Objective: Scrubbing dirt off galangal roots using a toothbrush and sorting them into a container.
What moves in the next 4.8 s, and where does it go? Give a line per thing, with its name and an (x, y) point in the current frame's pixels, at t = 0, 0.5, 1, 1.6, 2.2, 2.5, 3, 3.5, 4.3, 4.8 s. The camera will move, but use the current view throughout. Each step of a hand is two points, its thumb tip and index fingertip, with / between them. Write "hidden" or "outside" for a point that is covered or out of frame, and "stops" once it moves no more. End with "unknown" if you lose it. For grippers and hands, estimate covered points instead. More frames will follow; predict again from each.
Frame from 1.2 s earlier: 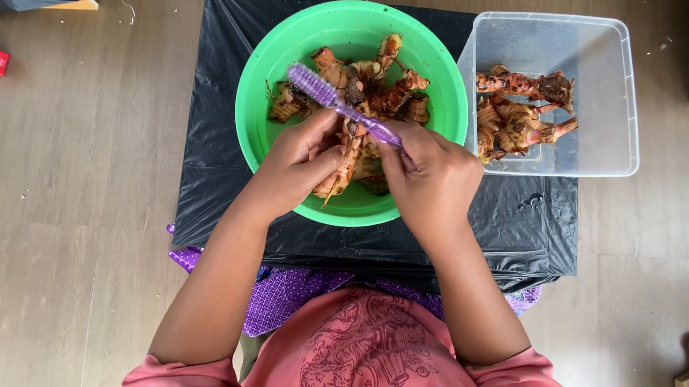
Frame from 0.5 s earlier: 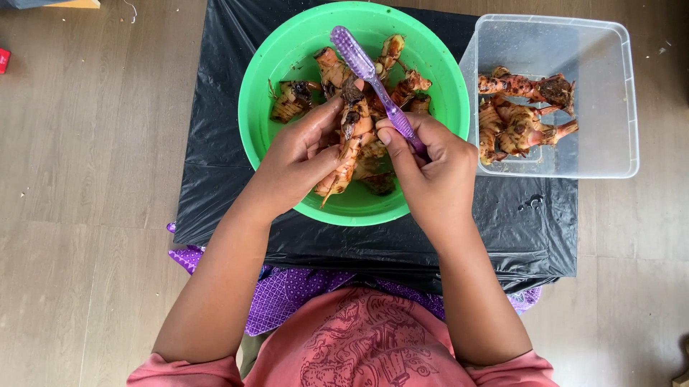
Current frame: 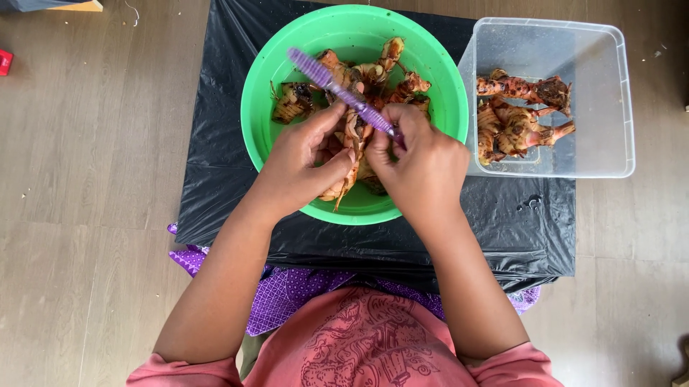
purple toothbrush: (358, 106) (381, 141) (357, 164) (407, 147) (376, 138) (378, 140) (390, 137) (381, 156) (384, 145) (397, 125)
forked galangal root with dark tips: (350, 145) (289, 87) (302, 93) (314, 100) (333, 114) (333, 113) (337, 112) (343, 111) (340, 117) (345, 124)
left hand: (347, 158)/(354, 108) (298, 110)/(253, 43) (307, 115)/(272, 48) (310, 119)/(296, 61) (330, 128)/(319, 74) (331, 141)/(328, 72) (323, 139)/(341, 81) (320, 141)/(332, 89) (319, 143)/(338, 91) (318, 153)/(342, 95)
right hand: (382, 133)/(389, 121) (401, 159)/(410, 157) (364, 190)/(366, 167) (432, 175)/(428, 160) (399, 165)/(397, 148) (404, 165)/(402, 150) (419, 156)/(418, 140) (406, 170)/(406, 153) (408, 166)/(408, 146) (420, 146)/(422, 134)

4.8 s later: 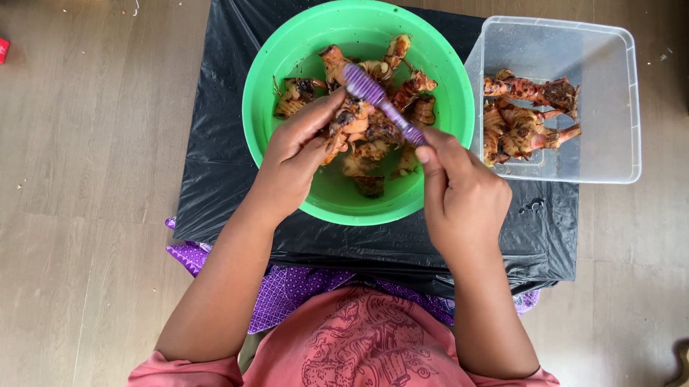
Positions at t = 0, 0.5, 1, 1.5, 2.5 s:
purple toothbrush: (404, 125) (408, 127) (417, 140) (424, 128) (420, 154)
forked galangal root with dark tips: (350, 121) (347, 137) (351, 143) (362, 125) (346, 125)
left hand: (322, 150)/(347, 92) (320, 143)/(353, 117) (328, 147)/(359, 146) (351, 143)/(370, 97) (333, 140)/(343, 118)
right hand: (426, 147)/(429, 134) (433, 151)/(421, 139) (442, 159)/(429, 149) (442, 153)/(444, 141) (434, 176)/(435, 167)

